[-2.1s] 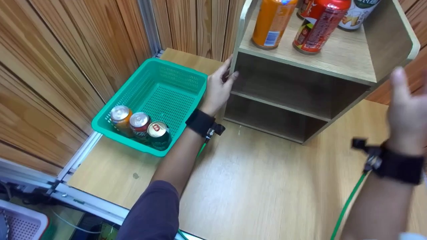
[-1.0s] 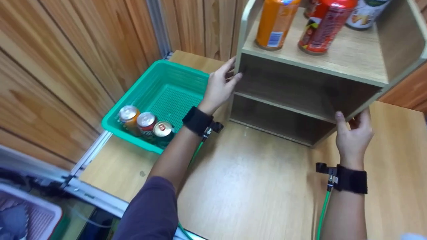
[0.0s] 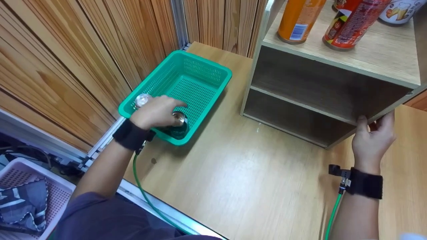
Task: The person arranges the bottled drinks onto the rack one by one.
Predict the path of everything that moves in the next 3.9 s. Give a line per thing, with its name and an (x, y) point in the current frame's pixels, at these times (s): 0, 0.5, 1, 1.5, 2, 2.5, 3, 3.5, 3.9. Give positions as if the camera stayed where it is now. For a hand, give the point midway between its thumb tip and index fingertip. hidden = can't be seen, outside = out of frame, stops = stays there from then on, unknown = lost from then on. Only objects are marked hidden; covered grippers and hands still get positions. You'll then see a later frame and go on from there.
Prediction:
green and white drink can: (179, 125) (180, 127) (187, 103) (258, 123) (290, 165) (289, 171) (289, 170) (285, 166) (285, 166)
left hand: (189, 115) (187, 126) (196, 99) (267, 118) (296, 165) (293, 171) (296, 171) (292, 92) unknown

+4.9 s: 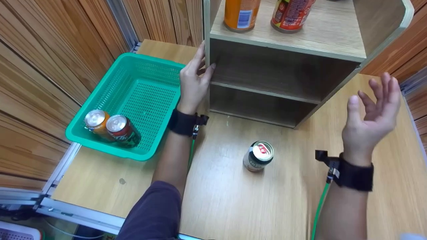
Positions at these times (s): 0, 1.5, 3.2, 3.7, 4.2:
green and white drink can: (258, 156) (274, 143) hidden hidden hidden
right hand: (366, 88) (275, 141) unknown

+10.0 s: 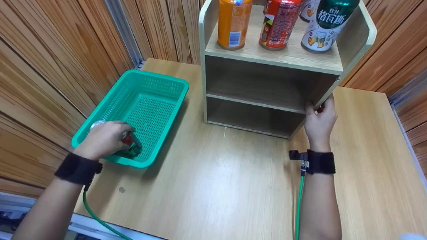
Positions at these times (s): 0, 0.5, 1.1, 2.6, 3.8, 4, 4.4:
red drink can: (130, 143) (131, 124) (171, 119) (246, 161) stops
left hand: (136, 139) (135, 122) (178, 116) (256, 160) (260, 137) (254, 116) unknown

